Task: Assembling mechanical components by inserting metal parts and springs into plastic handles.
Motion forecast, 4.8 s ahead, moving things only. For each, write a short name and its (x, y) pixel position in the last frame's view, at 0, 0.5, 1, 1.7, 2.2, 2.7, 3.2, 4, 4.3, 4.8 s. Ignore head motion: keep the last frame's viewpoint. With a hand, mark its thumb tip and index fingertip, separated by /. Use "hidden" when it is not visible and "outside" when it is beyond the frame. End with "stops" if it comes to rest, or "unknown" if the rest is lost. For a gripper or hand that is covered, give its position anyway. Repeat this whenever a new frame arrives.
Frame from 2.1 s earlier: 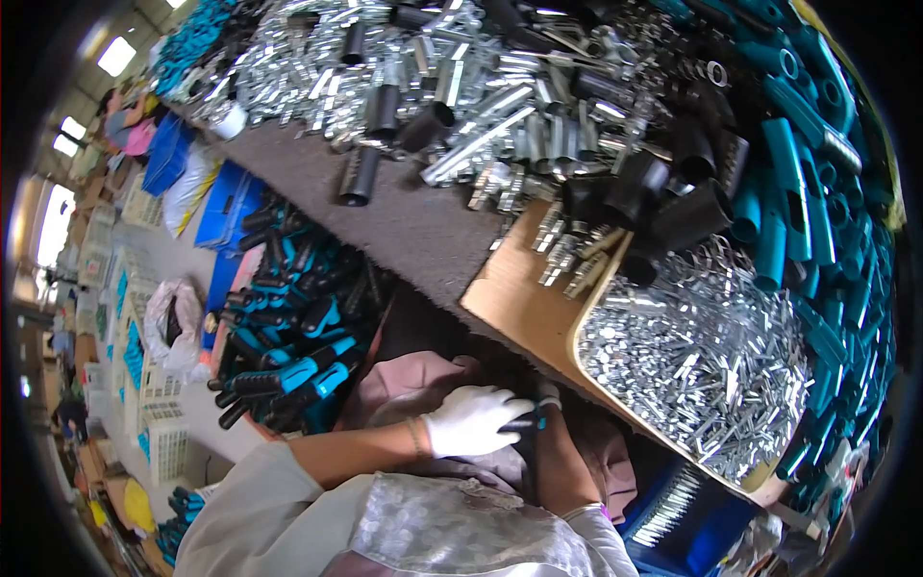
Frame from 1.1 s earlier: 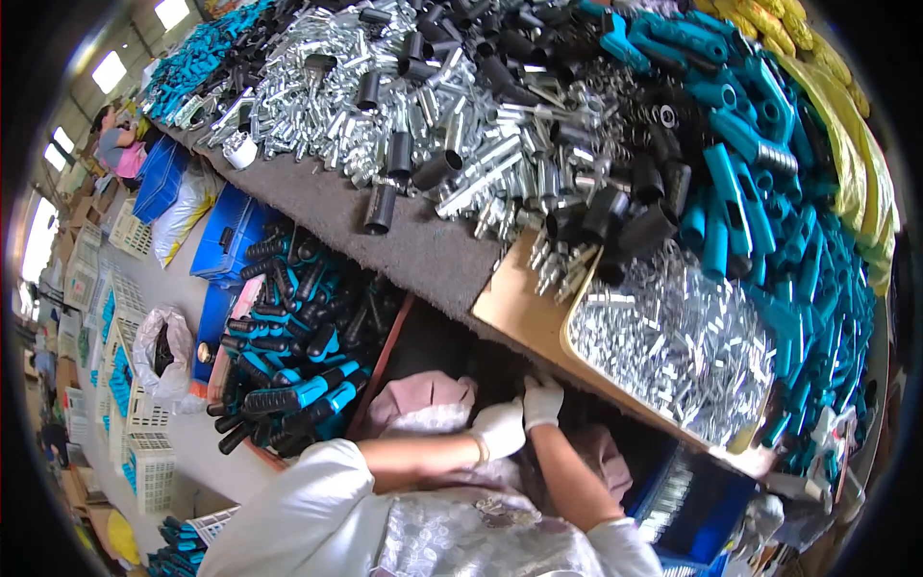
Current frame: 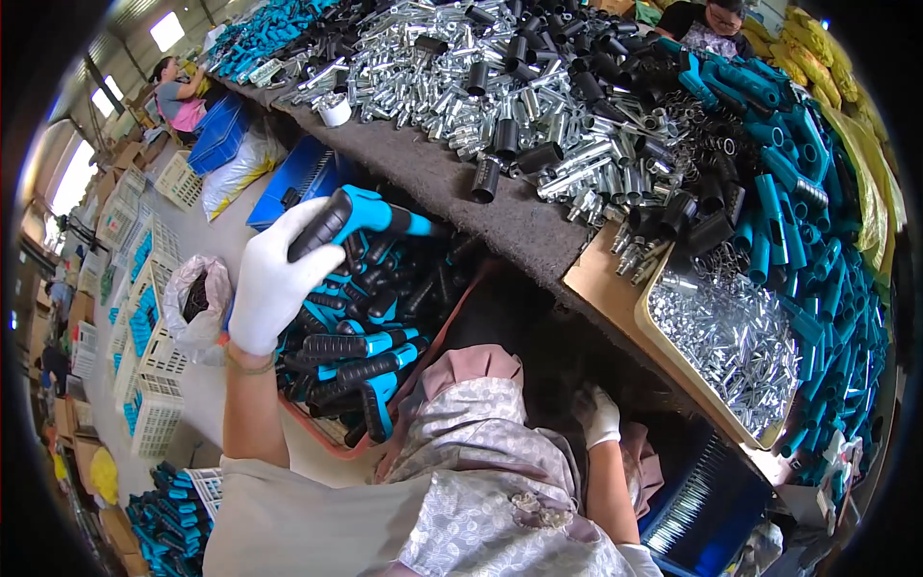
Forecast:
long slotted metal barrel: (575, 177) (575, 177) (574, 172) (511, 223) (574, 411) (586, 382) (589, 361) (580, 463) (588, 464) (593, 468)
short metal cylinder insert: hidden hidden hidden (619, 183) (585, 414) hidden hidden hidden hidden hidden
wide coil spring: hidden hidden hidden hidden hidden hidden (651, 404) (598, 467) hidden hidden
left hand: (339, 254)/(331, 210) (397, 237)/(384, 215) (553, 190)/(553, 172) (532, 250)/(517, 189) (584, 423)/(603, 394) (577, 416)/(616, 342) (570, 344)/(560, 279) (561, 477)/(582, 457) (572, 476)/(587, 457) (577, 474)/(589, 456)
right hand: (596, 386)/(587, 383) (591, 389)/(583, 386) (552, 365)/(538, 358) (634, 195)/(640, 179) (572, 410)/(591, 389) (708, 347)/(731, 338) (662, 435)/(682, 411) (594, 472)/(587, 457) (689, 509)/(691, 505) outside

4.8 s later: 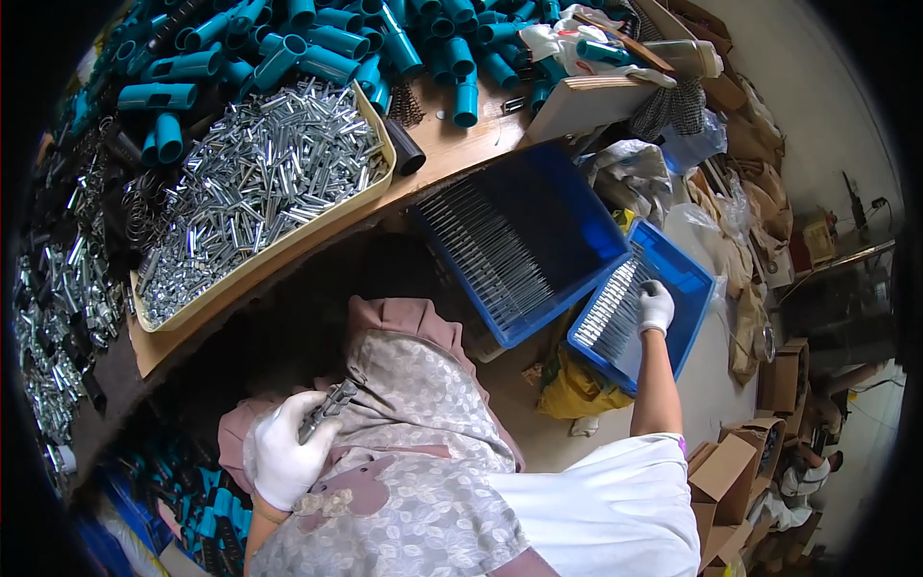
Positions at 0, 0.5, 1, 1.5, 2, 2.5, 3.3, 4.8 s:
long slotted metal barrel: (327, 410) (337, 413) (343, 389) (231, 414) (240, 424) (265, 439) (272, 454) (254, 429)
wide coil spring: hidden hidden (363, 351) (231, 363) (250, 377) (290, 402) hidden (273, 393)
metal plunger rod: hidden hidden (527, 282) (290, 404) (296, 392) (308, 379) (289, 422) hidden
left hand: (336, 422)/(320, 402) (343, 428)/(330, 405) (357, 411)/(335, 378) (247, 433)/(228, 407) (260, 442)/(229, 414) (282, 456)/(257, 428) (293, 465)/(272, 443) (270, 444)/(244, 423)
right hand: (642, 287)/(641, 284) (628, 285)/(629, 280) (550, 280)/(544, 267) (291, 415)/(281, 402) (307, 387)/(303, 380) (311, 392)/(306, 383) (295, 442)/(277, 413) (299, 190)/(287, 176)

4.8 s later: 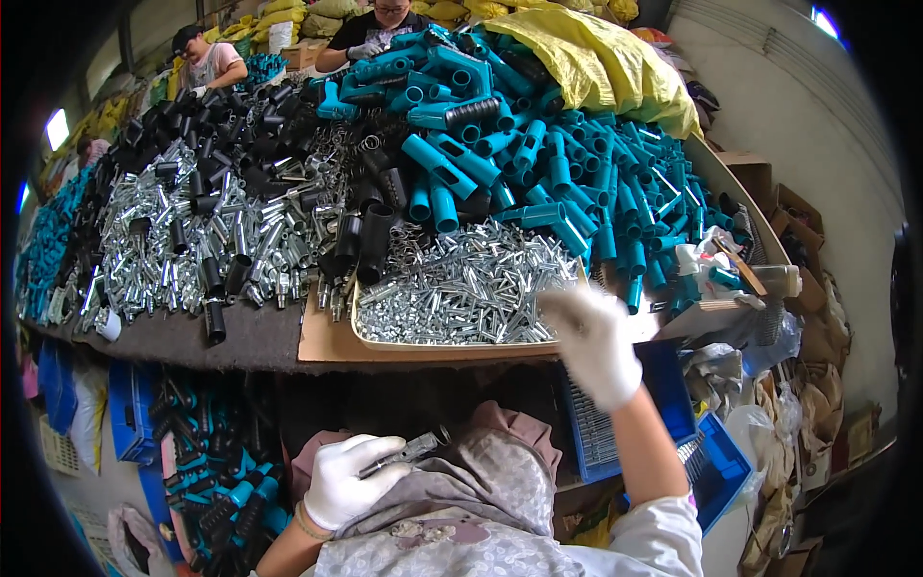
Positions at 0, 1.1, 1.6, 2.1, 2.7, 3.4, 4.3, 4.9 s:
long slotted metal barrel: (404, 453) (404, 451) (391, 450) (403, 493) hidden hidden hidden hidden
teal slotted tube housing: hidden (515, 243) (483, 424) (443, 481) (431, 491) (449, 448) (427, 474) (417, 484)
left hand: (407, 470)/(400, 444) (410, 466)/(399, 442) (393, 461)/(383, 434) (430, 512)/(420, 472) (453, 507)/(450, 462) (445, 476)/(440, 429) (433, 488)/(431, 455) (413, 510)/(419, 464)
right hand: (546, 316)/(542, 303) (496, 261)/(520, 246) (489, 450)/(487, 405) (455, 484)/(443, 457) (442, 493)/(426, 453) (513, 301)/(524, 300) (442, 477)/(451, 454) (433, 493)/(439, 467)

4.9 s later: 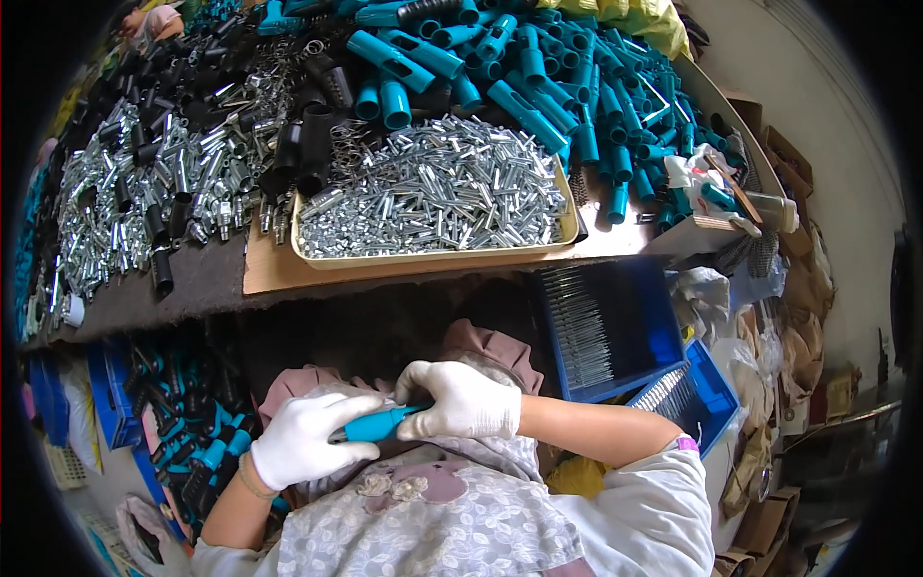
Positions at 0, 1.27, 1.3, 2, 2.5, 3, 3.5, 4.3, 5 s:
teal slotted tube housing: (381, 424) (390, 385) (386, 384) (335, 384) (345, 381) (336, 380) (359, 361) (328, 338) (313, 317)
left hand: (379, 454)/(379, 401) (379, 414)/(366, 368) (377, 412)/(364, 366) (350, 398)/(314, 322) (351, 400)/(322, 330) (361, 397)/(330, 338) (354, 398)/(335, 361) (332, 376)/(308, 335) (318, 363)/(302, 326)
right hand: (398, 433)/(404, 401) (364, 229)/(369, 218) (362, 228)/(367, 218) (339, 366)/(350, 354) (378, 392)/(348, 352) (363, 374)/(344, 351) (361, 227)/(372, 221) (366, 211)/(369, 203) (327, 338)/(336, 336)

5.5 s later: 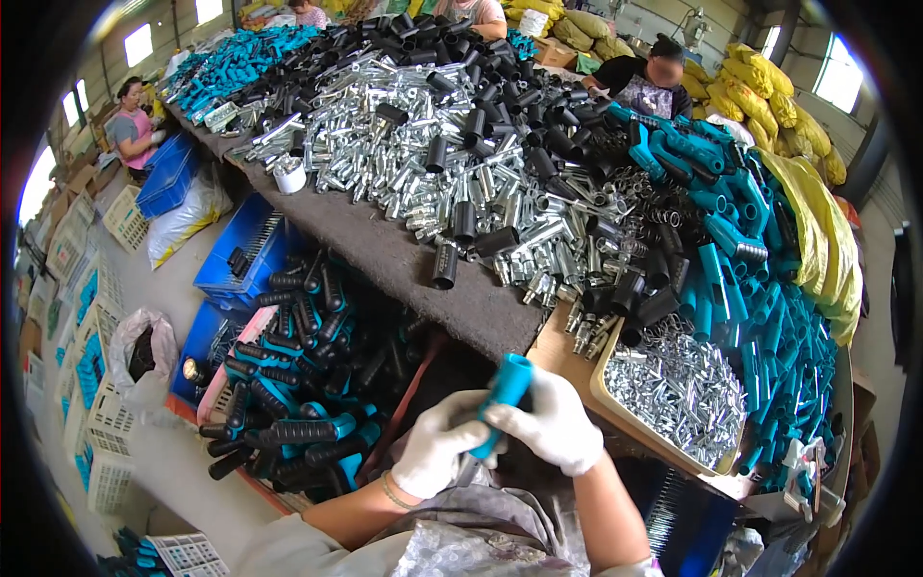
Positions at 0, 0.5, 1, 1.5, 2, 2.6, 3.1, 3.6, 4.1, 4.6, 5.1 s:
long slotted metal barrel: hidden (410, 466) (517, 519) hidden hidden hidden hidden hidden hidden hidden hidden
teal slotted tube housing: (500, 404) (416, 385) (581, 477) (593, 506) (616, 503) (604, 490) (592, 475) (568, 493) (582, 474) (555, 480) (511, 493)
black plastic sleeve: (444, 265) (536, 345) (639, 437) (624, 482) (614, 512) (600, 500) (588, 481) (593, 496) (572, 476) (551, 481) (526, 496)
narrow dark coil spring: hidden hidden hidden hidden hidden hidden (634, 496) (624, 483) (614, 470) (600, 478) (572, 499)
teal pistol handle with black grip: (736, 241) (736, 241) (736, 241) (736, 241) (736, 241) (736, 241) (736, 241) (736, 241) (723, 245) (647, 505) (631, 517)
left hand: (484, 427)/(496, 398) (392, 398)/(414, 384) (557, 481)/(559, 470) (617, 504)/(592, 483) (619, 534)/(594, 505) (601, 530)/(583, 483) (590, 517)/(584, 464) (573, 522)/(594, 476) (572, 511)/(577, 454) (542, 512)/(556, 460) (502, 517)/(527, 473)
right hand: (488, 412)/(503, 389) (446, 296)/(449, 259) (649, 467)/(646, 398) (607, 506)/(636, 442) (746, 428)/(746, 429) (767, 440)/(771, 437) (651, 496)/(650, 489) (623, 496)/(622, 465) (742, 259)/(724, 221) (653, 511)/(635, 473) (630, 521)/(607, 490)

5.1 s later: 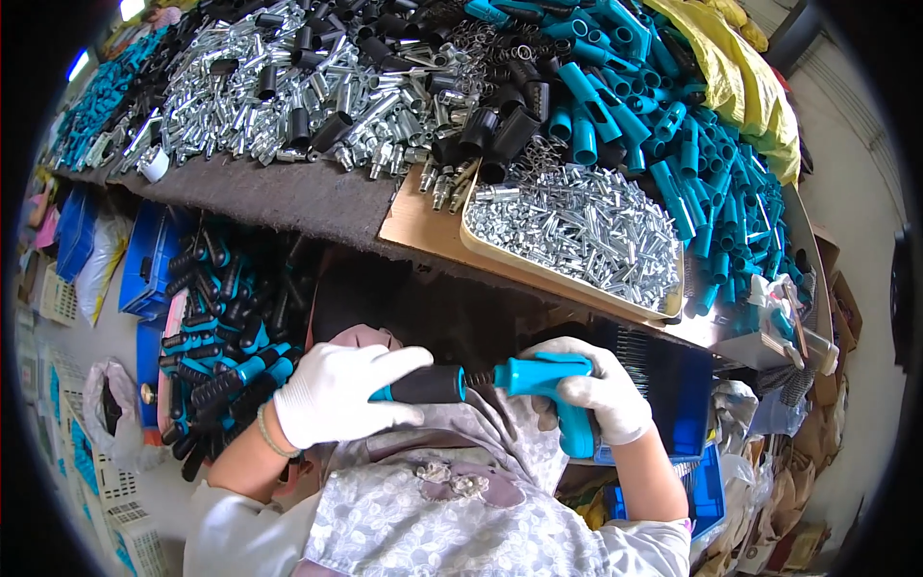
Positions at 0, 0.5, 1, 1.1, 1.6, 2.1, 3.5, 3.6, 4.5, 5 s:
long slotted metal barrel: hidden hidden hidden hidden hidden hidden (394, 333) (397, 331) (450, 335) (428, 337)
teal slotted tube housing: (411, 387) (381, 406) (378, 358) (389, 399) (371, 355) hidden (430, 373) (432, 371) (470, 384) (454, 369)
black plastic sleeve: (427, 385) (419, 423) (416, 352) (424, 395) (392, 342) (422, 410) (455, 409) (460, 410) (484, 422) hidden
teal pistol handle with black grip: (560, 387) (529, 378) (521, 356) (529, 382) (480, 314) (521, 417) (489, 448) (494, 447) (500, 454) (535, 398)
metal nozzle tip: hidden hidden hidden hidden hidden hidden hidden hidden (352, 180) (428, 298)
left hand: (413, 417)/(421, 358) (401, 448)/(424, 408) (405, 383)/(403, 333) (400, 411)/(406, 371) (410, 366)/(396, 339) (416, 407)/(418, 386) (398, 180)/(392, 156) (390, 191)/(391, 167) (345, 190)/(349, 173) (416, 310)/(419, 281)
right hand: (555, 392)/(524, 359) (505, 426)/(463, 436) (599, 349)/(543, 276) (613, 350)/(552, 295) (566, 371)/(537, 329) (592, 328)/(543, 311) (431, 394)/(422, 381) (434, 390)/(423, 379) (460, 387)/(443, 345) (433, 374)/(441, 331)

